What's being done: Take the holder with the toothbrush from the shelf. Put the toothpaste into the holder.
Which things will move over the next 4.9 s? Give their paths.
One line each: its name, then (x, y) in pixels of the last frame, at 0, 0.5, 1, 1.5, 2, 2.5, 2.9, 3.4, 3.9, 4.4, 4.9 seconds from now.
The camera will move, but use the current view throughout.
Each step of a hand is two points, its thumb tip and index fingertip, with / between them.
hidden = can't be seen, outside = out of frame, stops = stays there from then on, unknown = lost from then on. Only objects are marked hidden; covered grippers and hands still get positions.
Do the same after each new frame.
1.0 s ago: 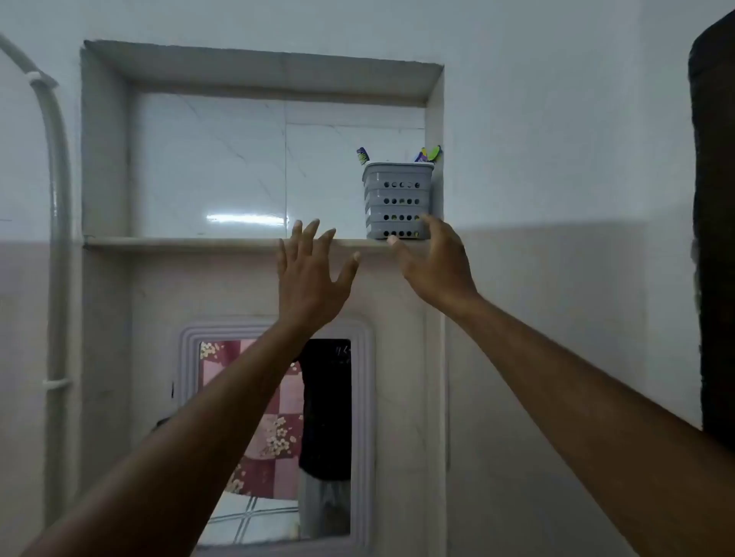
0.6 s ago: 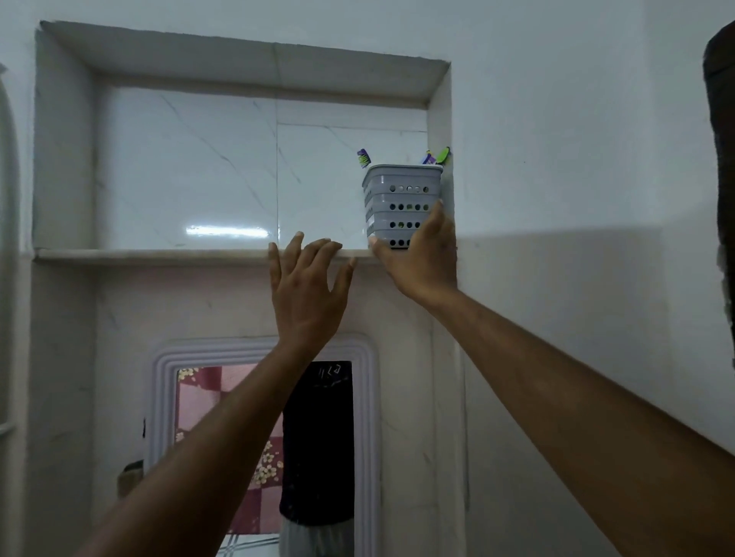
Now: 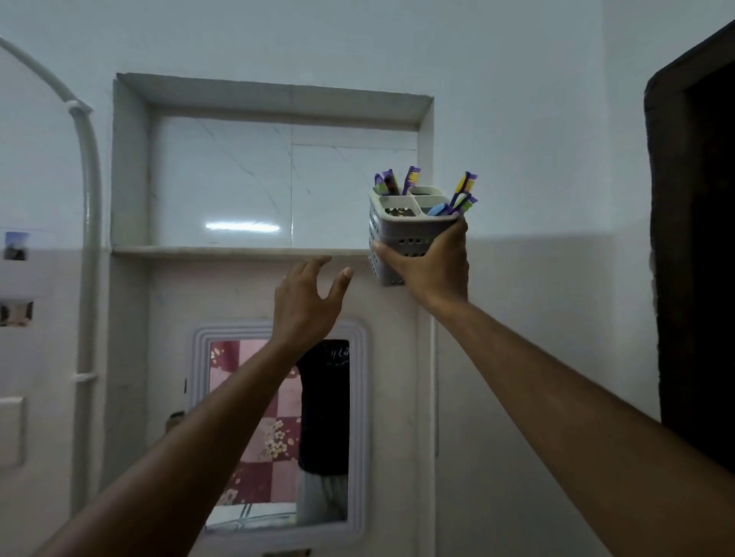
gray toothbrush holder: (413, 235) (425, 432) outside outside outside outside outside outside outside outside outside
left hand: (349, 269)/(328, 256) (352, 424)/(326, 391) outside outside outside outside outside outside outside outside outside
right hand: (372, 243)/(447, 214) (375, 437)/(454, 385) outside outside outside outside outside outside outside outside outside

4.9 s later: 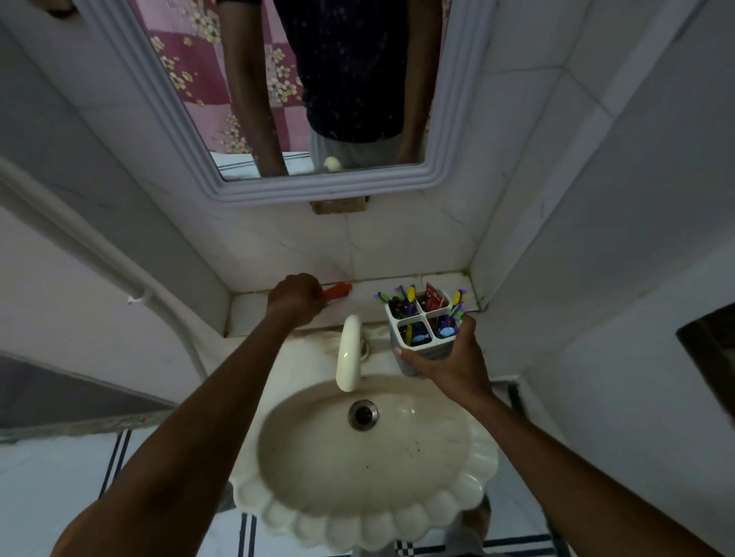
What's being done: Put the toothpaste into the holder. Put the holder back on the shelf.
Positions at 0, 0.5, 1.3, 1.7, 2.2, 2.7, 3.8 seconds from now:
gray toothbrush holder: (423, 330) (426, 331) (431, 337) (429, 337) (433, 312) (598, 162) hidden
red toothpaste tube with white cap: (433, 300) (431, 301) (433, 307) (433, 307) (446, 257) (628, 8) hidden
orange-red toothpaste tube: (326, 294) (398, 293) (419, 334) (415, 332) (421, 268) outside hidden
left hand: (328, 298)/(320, 298) (391, 281)/(389, 261) (411, 316)/(406, 317) (403, 306)/(391, 300) (374, 288)/(356, 263) (422, 130)/(375, 74) unknown
right hand: (398, 354)/(446, 320) (398, 361)/(446, 323) (402, 370)/(451, 325) (400, 370)/(455, 320) (403, 312)/(459, 285) (566, 114)/(671, 73) unknown

